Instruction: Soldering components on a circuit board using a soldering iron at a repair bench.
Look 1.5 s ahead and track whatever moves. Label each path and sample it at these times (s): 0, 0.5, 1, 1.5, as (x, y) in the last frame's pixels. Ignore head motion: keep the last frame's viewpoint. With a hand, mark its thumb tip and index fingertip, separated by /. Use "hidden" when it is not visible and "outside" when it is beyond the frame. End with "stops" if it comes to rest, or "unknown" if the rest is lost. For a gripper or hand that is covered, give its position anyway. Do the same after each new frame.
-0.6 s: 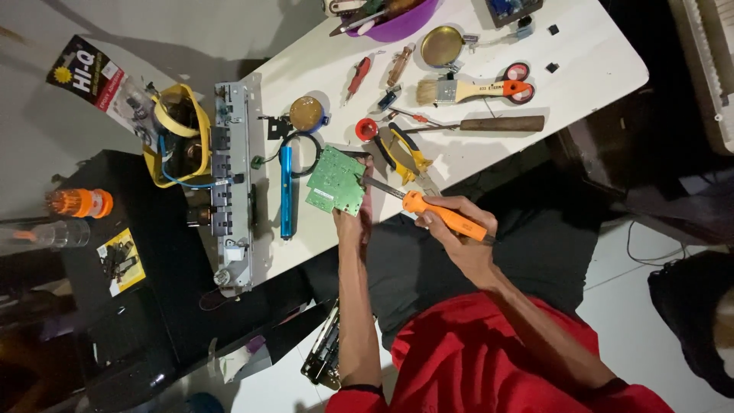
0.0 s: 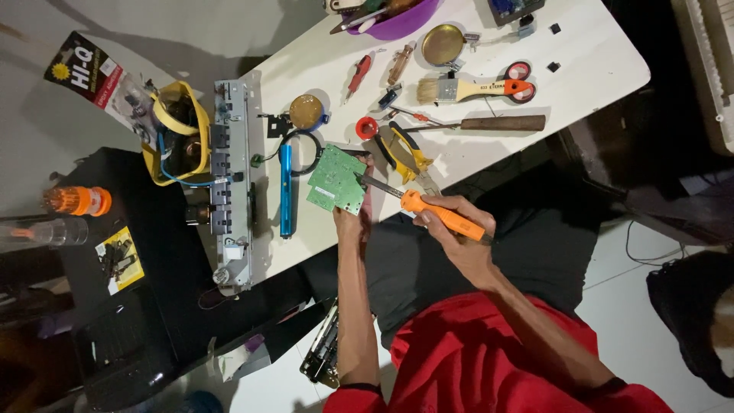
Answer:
orange-handled soldering iron: (431, 211) (418, 223) (431, 203) (408, 226)
left hand: (363, 192)/(352, 178) (355, 196)/(353, 183) (353, 175)/(345, 155) (346, 192)/(325, 181)
right hand: (415, 209)/(418, 195) (403, 216)/(412, 203) (414, 198)/(416, 190) (403, 219)/(398, 203)

